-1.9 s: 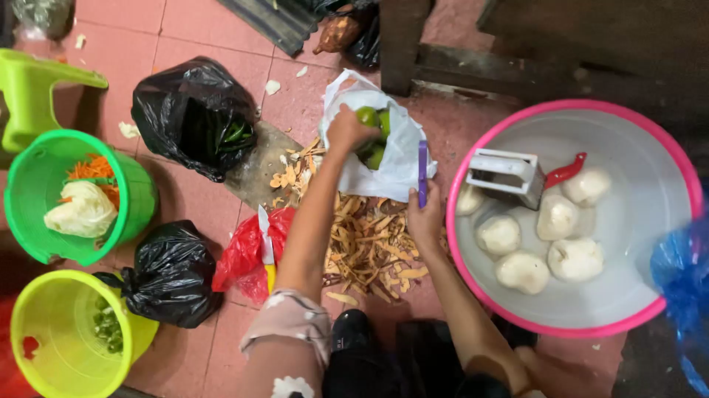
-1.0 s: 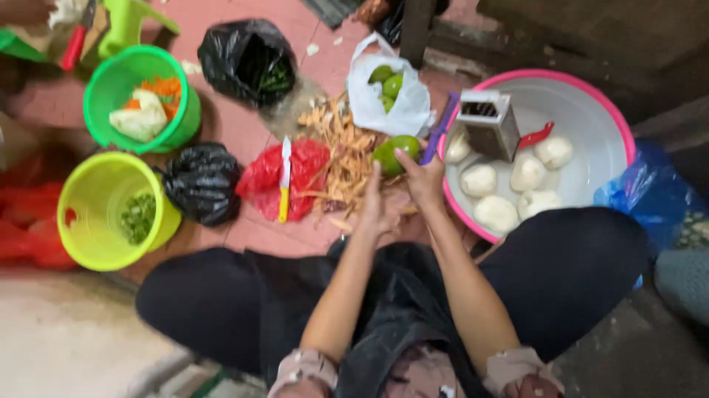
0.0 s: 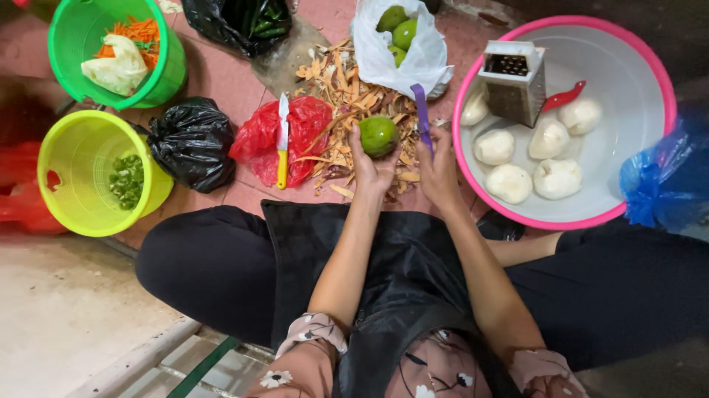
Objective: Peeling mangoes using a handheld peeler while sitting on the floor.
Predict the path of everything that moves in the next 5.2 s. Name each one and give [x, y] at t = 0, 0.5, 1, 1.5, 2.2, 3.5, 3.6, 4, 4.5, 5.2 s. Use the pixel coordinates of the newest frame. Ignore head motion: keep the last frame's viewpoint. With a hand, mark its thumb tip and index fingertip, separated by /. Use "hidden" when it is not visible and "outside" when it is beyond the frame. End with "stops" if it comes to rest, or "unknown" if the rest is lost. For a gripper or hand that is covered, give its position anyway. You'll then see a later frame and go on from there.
green mango: [378, 135] [373, 145] [353, 147] [365, 145] [372, 149] [360, 154] [356, 152] [372, 159] [360, 162] [363, 161]
purple peeler: [423, 119] [389, 143] [426, 143] [391, 149] [402, 144] [397, 155] [398, 153] [402, 147] [393, 150] [406, 146]
left hand: [349, 120]/[367, 129] [352, 131]/[370, 139] [331, 131]/[341, 141] [343, 133]/[357, 137] [355, 131]/[362, 139] [346, 140]/[342, 153] [343, 137]/[339, 148] [364, 146]/[364, 149] [350, 144]/[357, 144] [351, 143]/[354, 145]
right hand: [423, 143]/[427, 133] [391, 154]/[398, 142] [426, 151]/[433, 146] [378, 150]/[383, 140] [393, 146]/[398, 141] [385, 157]/[389, 152] [387, 156]/[392, 151] [394, 148]/[398, 143] [380, 151]/[384, 148] [398, 145]/[402, 145]

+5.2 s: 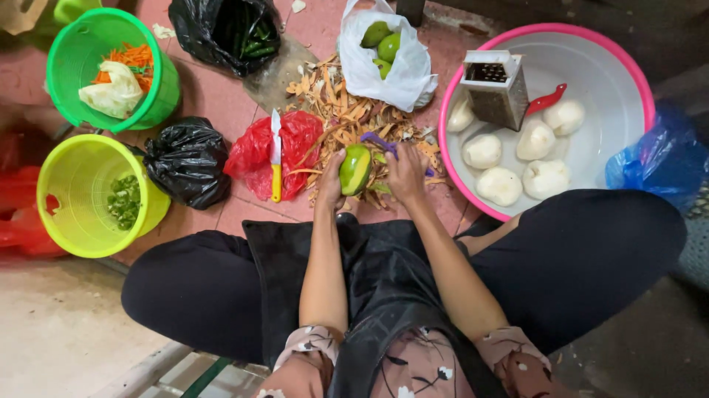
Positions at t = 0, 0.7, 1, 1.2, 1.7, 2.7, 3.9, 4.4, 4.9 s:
green mango: [354, 169] [340, 153] [347, 159] [348, 161] [355, 166] [349, 157] [358, 161] [347, 152] [341, 155]
purple peeler: [394, 151] [385, 157] [372, 168] [383, 161] [382, 157] [410, 160] [395, 153] [410, 155] [374, 173]
left hand: [341, 152]/[344, 154] [312, 142]/[338, 143] [324, 146]/[341, 149] [323, 144]/[341, 150] [335, 142]/[352, 151] [326, 134]/[353, 143] [340, 144]/[353, 150] [324, 136]/[350, 139] [316, 140]/[337, 145]
right hand: [386, 152]/[390, 151] [374, 158]/[377, 149] [359, 171]/[360, 161] [371, 162]/[374, 154] [372, 158]/[373, 152] [400, 157]/[406, 151] [387, 152]/[388, 146] [402, 153]/[408, 150] [360, 176]/[366, 167]

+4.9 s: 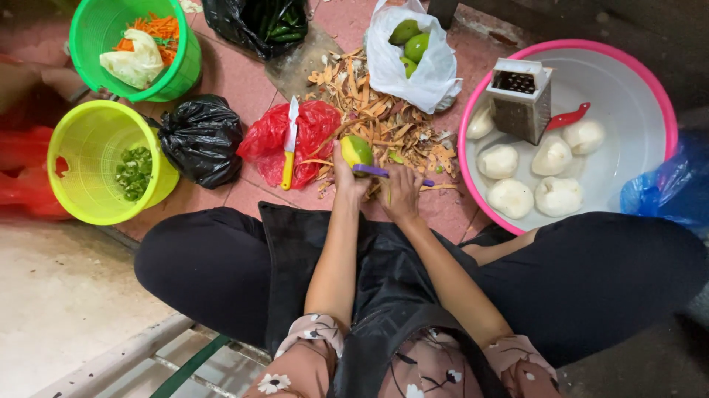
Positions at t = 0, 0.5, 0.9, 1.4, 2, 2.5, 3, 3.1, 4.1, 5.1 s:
green mango: [357, 154] [363, 158] [366, 163] [384, 170] [356, 164] [365, 165] [365, 162] [368, 164] [367, 158] [577, 337]
purple peeler: [390, 175] [393, 170] [401, 164] [414, 162] [391, 174] [400, 161] [391, 162] [399, 159] [424, 144] [446, 146]
left hand: [333, 135]/[353, 143] [343, 140]/[359, 149] [351, 139]/[367, 151] [373, 146]/[388, 158] [336, 147]/[353, 152] [344, 143]/[364, 152] [348, 143]/[366, 148] [353, 140]/[367, 148] [350, 151]/[366, 142] [497, 277]/[534, 164]
right hand: [376, 177]/[382, 168] [379, 171]/[383, 164] [392, 167]/[394, 157] [411, 160]/[410, 156] [376, 174]/[382, 163] [386, 161]/[391, 155] [379, 162]/[384, 156] [387, 160]/[392, 153] [420, 143]/[423, 140] [441, 143]/[443, 143]

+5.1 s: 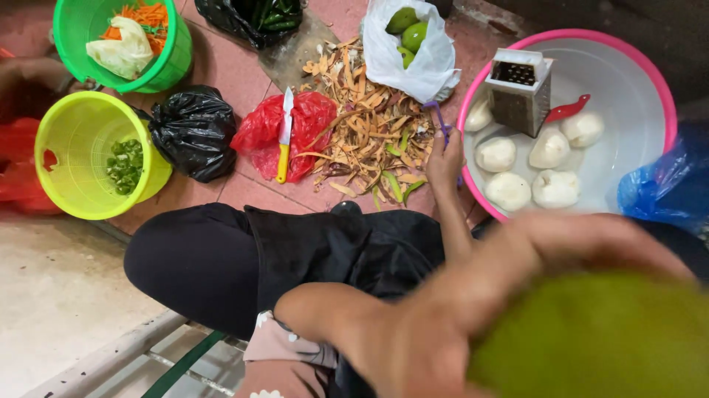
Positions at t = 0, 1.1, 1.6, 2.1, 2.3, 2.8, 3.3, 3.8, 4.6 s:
green mango: [587, 343] [348, 128] [354, 141] [367, 148] [367, 144] [362, 144] [363, 140] [368, 150] [370, 155]
purple peeler: [445, 135] [398, 142] [396, 150] [417, 137] [404, 146] [395, 144] [396, 154] [400, 147] [401, 150]
left hand: [502, 279]/[541, 154] [323, 117]/[341, 114] [331, 126]/[345, 129] [354, 125]/[367, 130] [350, 122]/[365, 128] [347, 123]/[353, 131] [344, 122]/[356, 128] [353, 127]/[352, 134] [357, 133]/[356, 138]
right hand: [440, 132]/[442, 132] [394, 144]/[397, 135] [382, 151]/[388, 138] [412, 137]/[414, 131] [391, 145]/[395, 137] [380, 145]/[386, 136] [384, 154]/[389, 146] [388, 147]/[392, 139] [391, 149]/[393, 142]

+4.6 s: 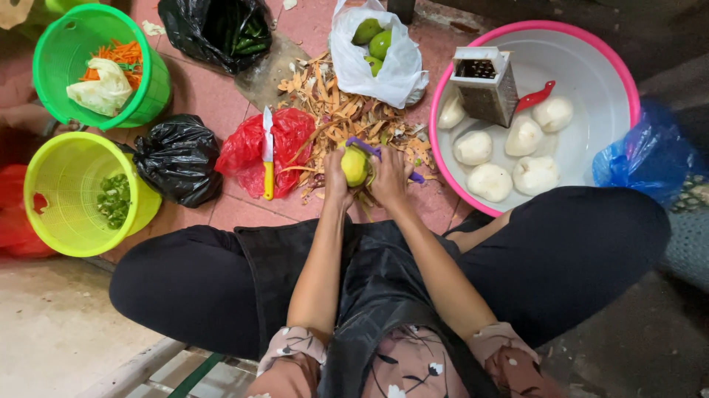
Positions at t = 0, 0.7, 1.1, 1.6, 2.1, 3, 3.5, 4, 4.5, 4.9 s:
green mango: [354, 165] [344, 158] [355, 166] [338, 151] [351, 162] [343, 155] [335, 149] [351, 157] [348, 148] [347, 150]
purple peeler: [383, 157] [385, 155] [404, 150] [368, 164] [378, 152] [390, 140] [401, 145] [390, 144] [384, 143] [391, 147]
left hand: [339, 145]/[339, 150] [326, 145]/[342, 147] [340, 151]/[350, 145] [318, 140]/[333, 141] [336, 147]/[336, 149] [331, 154]/[337, 138] [315, 138]/[331, 128] [333, 141]/[351, 142] [324, 136]/[344, 133] [321, 137]/[338, 131]
right hand: [373, 156]/[375, 150] [371, 152]/[375, 145] [397, 147]/[400, 140] [352, 165]/[358, 157] [365, 153]/[369, 144] [381, 141]/[384, 133] [395, 143]/[397, 140] [377, 141]/[382, 135] [369, 146]/[372, 133] [379, 145]/[383, 136]

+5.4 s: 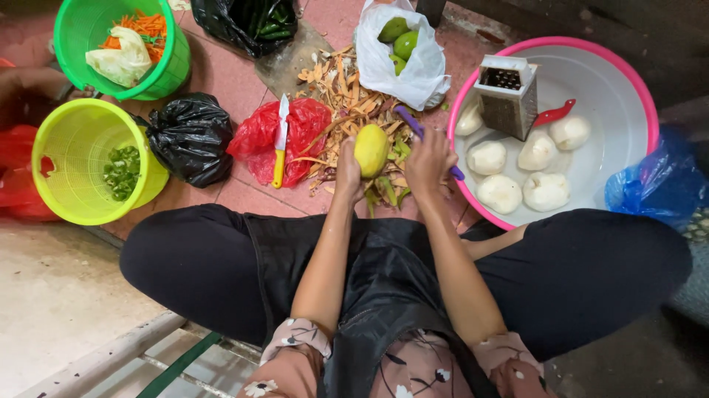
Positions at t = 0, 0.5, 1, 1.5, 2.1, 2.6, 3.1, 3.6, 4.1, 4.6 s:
green mango: [370, 150] [357, 140] [356, 147] [371, 162] [359, 152] [354, 156] [353, 159] [357, 162] [349, 149] [351, 151]
purple peeler: [427, 138] [399, 152] [391, 156] [401, 146] [390, 153] [393, 148] [407, 154] [402, 137] [384, 160] [388, 160]
left hand: [351, 135]/[360, 134] [339, 125]/[352, 125] [340, 133]/[343, 139] [360, 146]/[359, 148] [343, 133]/[344, 137] [341, 138]/[344, 133] [345, 143]/[353, 140] [345, 148]/[357, 137] [328, 133]/[343, 136] [333, 133]/[347, 138]
right hand: [414, 136]/[420, 125] [392, 152]/[393, 143] [379, 155]/[383, 144] [387, 150]/[394, 132] [373, 154]/[381, 142] [382, 150]/[385, 138] [396, 151]/[394, 149] [382, 138]/[385, 146] [373, 163]/[379, 150] [376, 161]/[381, 151]

